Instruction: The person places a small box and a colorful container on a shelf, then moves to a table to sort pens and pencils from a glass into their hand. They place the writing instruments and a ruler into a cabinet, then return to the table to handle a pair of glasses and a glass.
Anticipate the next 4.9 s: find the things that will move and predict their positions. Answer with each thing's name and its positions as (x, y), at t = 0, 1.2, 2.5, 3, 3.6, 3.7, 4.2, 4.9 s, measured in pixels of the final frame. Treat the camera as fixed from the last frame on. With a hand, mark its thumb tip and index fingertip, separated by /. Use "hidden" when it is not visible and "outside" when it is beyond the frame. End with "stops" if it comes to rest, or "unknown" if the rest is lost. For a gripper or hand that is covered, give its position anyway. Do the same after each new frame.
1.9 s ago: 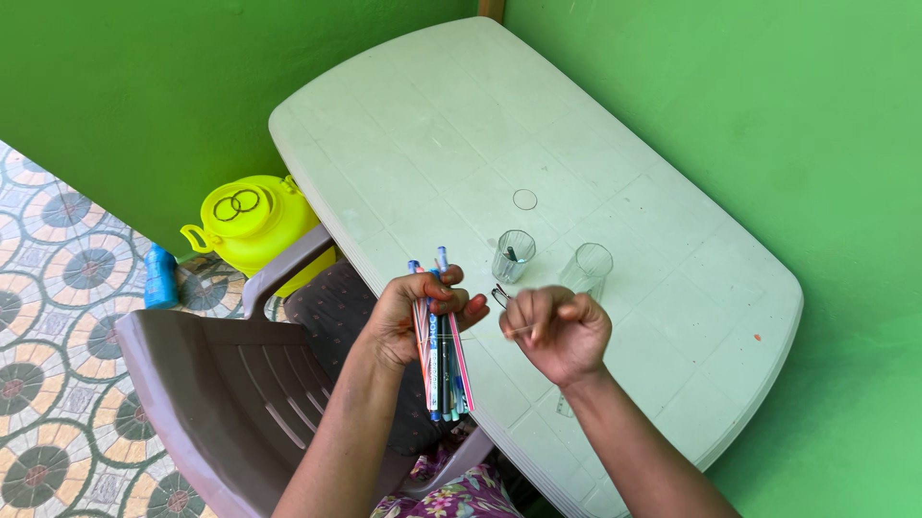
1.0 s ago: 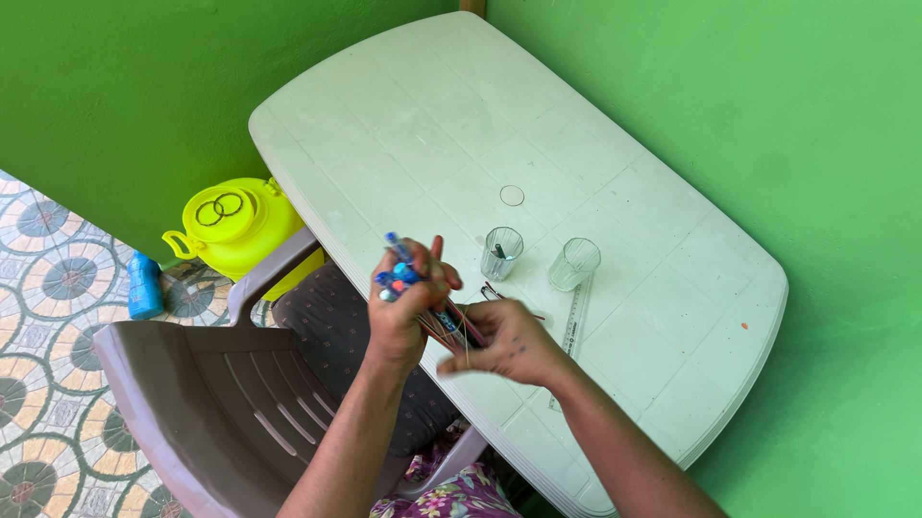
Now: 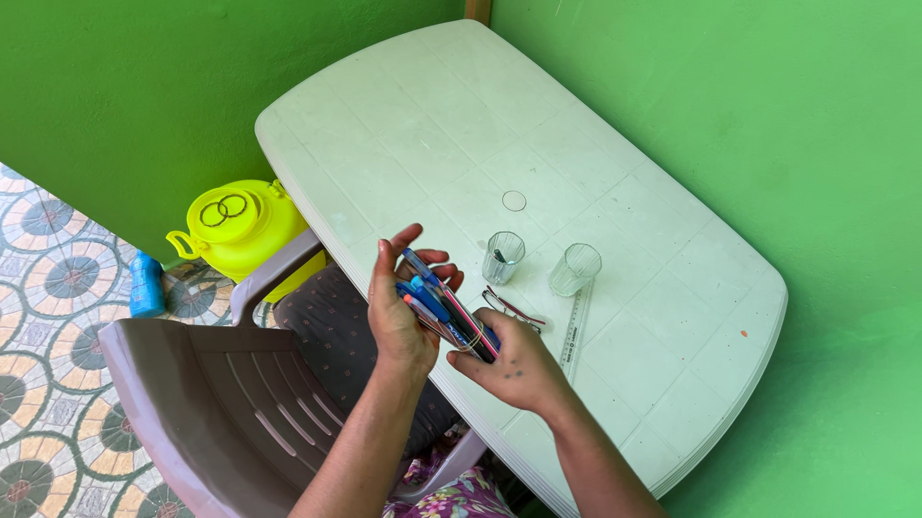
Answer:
bundle of pens and pencils: (448, 311) (430, 314) (414, 300) (444, 312) (445, 300) (442, 301) (437, 312) (432, 312)
left hand: (379, 246)/(420, 237) (412, 260)/(395, 228) (371, 231)/(366, 225) (418, 248)/(398, 240) (472, 275)/(452, 273) (464, 277)/(446, 275) (458, 289)/(464, 295) (445, 275)/(437, 275)
right hand: (452, 362)/(467, 345) (437, 376)/(435, 337) (501, 287)/(472, 265) (542, 293)/(482, 276) (436, 339)/(448, 316) (429, 342)/(444, 312) (433, 359)/(438, 345) (493, 352)/(506, 329)

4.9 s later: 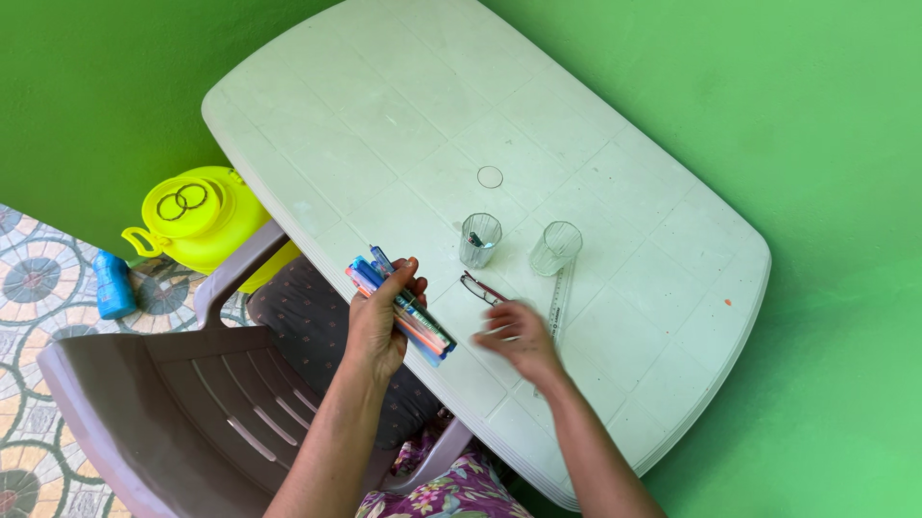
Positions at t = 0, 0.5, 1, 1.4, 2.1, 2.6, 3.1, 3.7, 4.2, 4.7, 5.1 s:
bundle of pens and pencils: (402, 307) (422, 317) (453, 312) (421, 299) (370, 311) (114, 425) outside outside hidden hidden hidden
clear plastic ruler: (556, 307) (560, 319) (528, 313) (439, 288) (362, 286) (95, 378) outside hidden hidden hidden hidden
left hand: (412, 267)/(406, 266) (434, 275)/(438, 280) (471, 282)/(473, 273) (436, 270)/(436, 258) (376, 277)/(374, 265) (18, 399)/(112, 366) outside unknown
right hand: (471, 341)/(485, 314) (549, 334)/(564, 325) (532, 299)/(517, 274) (505, 300)/(503, 289) (412, 311)/(411, 310) (226, 386)/(229, 374) outside outside unknown

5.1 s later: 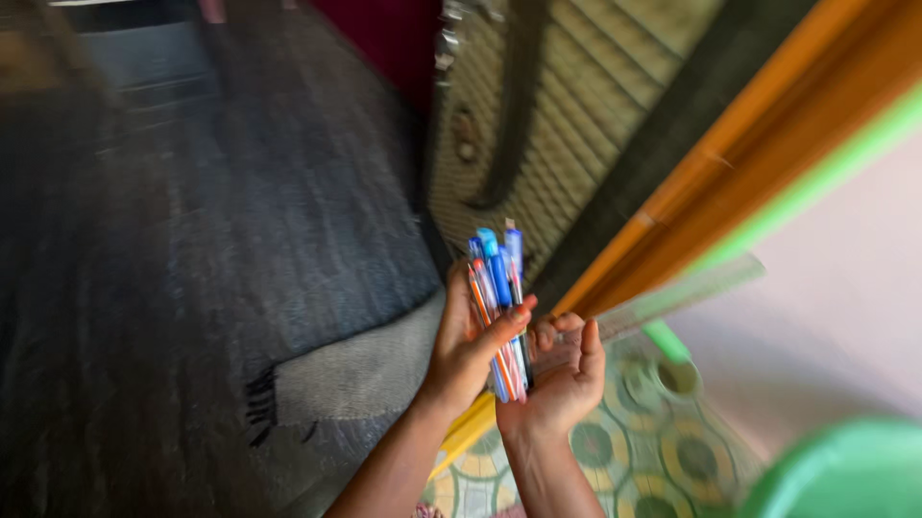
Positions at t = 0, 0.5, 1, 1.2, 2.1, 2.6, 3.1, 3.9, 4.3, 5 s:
bundle of pens and pencils: (500, 314) (304, 161) (160, 23) outside outside outside outside outside outside outside
clear plastic ruler: (648, 308) (436, 108) outside outside outside outside outside outside outside outside
left hand: (523, 305)/(497, 244) (248, 101)/(261, 103) outside outside outside outside outside outside outside outside
right hand: (604, 321)/(563, 326) (413, 135)/(385, 148) (257, 9)/(227, 16) outside outside outside outside outside outside outside

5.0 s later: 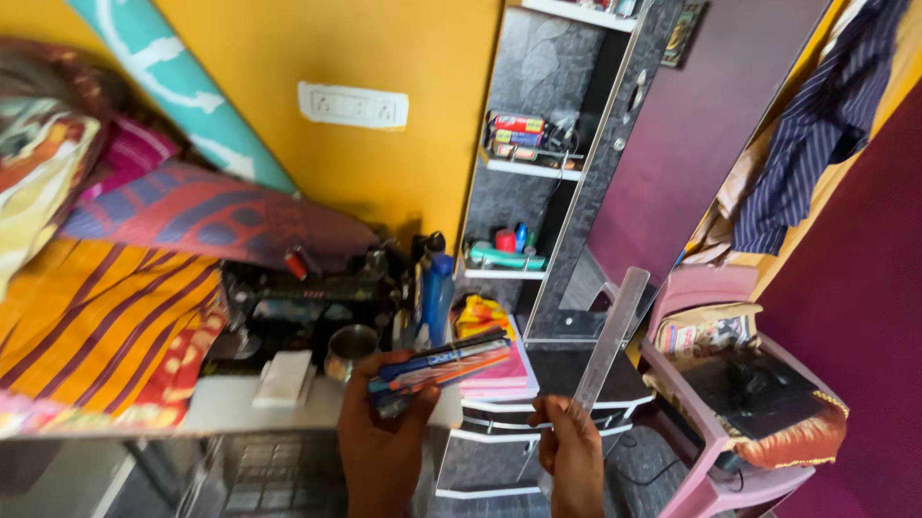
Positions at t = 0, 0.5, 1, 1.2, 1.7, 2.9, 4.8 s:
bundle of pens and pencils: (441, 367) (418, 207) (492, 79) (540, 71) (576, 99) (572, 104) (561, 97)
clear plastic ruler: (604, 360) (578, 306) (600, 285) (598, 287) (614, 278) (602, 304) outside
left hand: (433, 389)/(403, 357) (408, 212)/(394, 191) (493, 89)/(488, 56) (544, 76)/(543, 45) (580, 98)/(585, 66) (568, 100)/(566, 57) outside
right hand: (557, 405)/(541, 406) (530, 334)/(529, 329) (539, 318)/(543, 314) (542, 313)/(547, 310) (560, 298)/(564, 296) (561, 333)/(581, 331) (636, 220)/(652, 221)

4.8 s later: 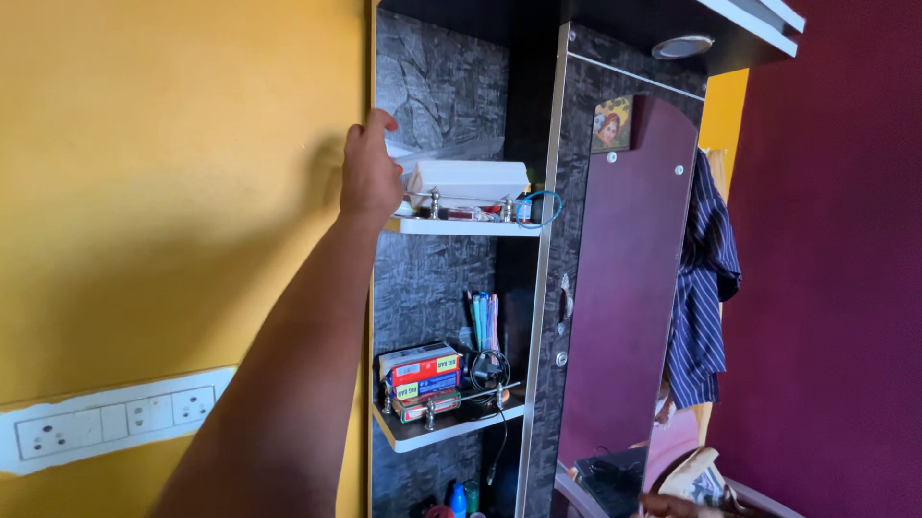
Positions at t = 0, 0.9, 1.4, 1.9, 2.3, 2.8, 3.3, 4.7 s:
clear plastic ruler: (447, 155) (413, 166) (339, 178) (313, 176) (275, 176) (347, 205) (436, 207) (439, 213)
left hand: (382, 162)/(391, 134) (336, 168)/(325, 159) (241, 181)/(240, 161) (209, 184)/(207, 152) (170, 188)/(163, 152) (259, 206)/(248, 187) (357, 230)/(333, 174) outside/(330, 439)
right hand: (644, 477)/(663, 471) (581, 313)/(587, 288) (606, 355)/(611, 331) (576, 372)/(581, 350) (559, 386)/(563, 360) (524, 389)/(530, 359) (545, 399)/(549, 368) (540, 236)/(533, 221)

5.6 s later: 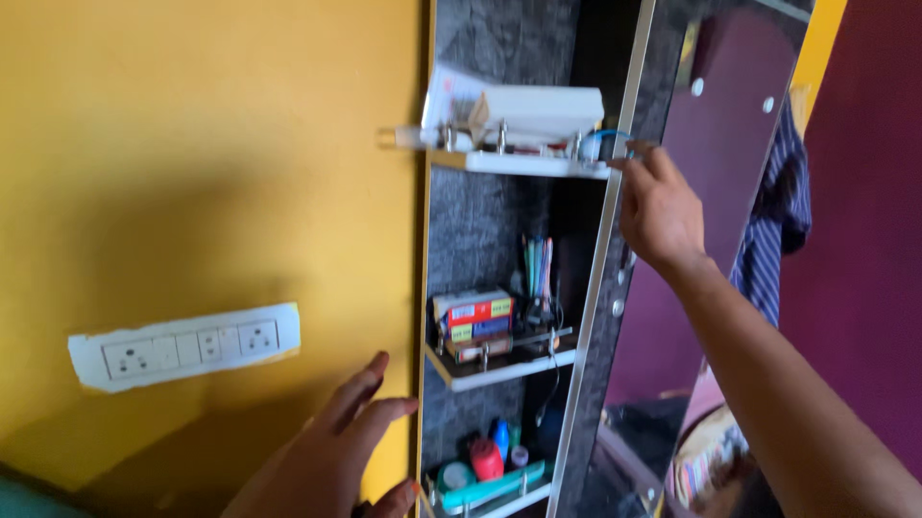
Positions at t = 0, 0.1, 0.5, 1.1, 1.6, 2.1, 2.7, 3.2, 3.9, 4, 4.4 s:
left hand: (415, 485)/(408, 408) (408, 494)/(403, 412) (432, 501)/(426, 441) outside unknown
right hand: (630, 188)/(611, 167) (629, 211)/(617, 184) (611, 381)/(618, 362) outside unknown

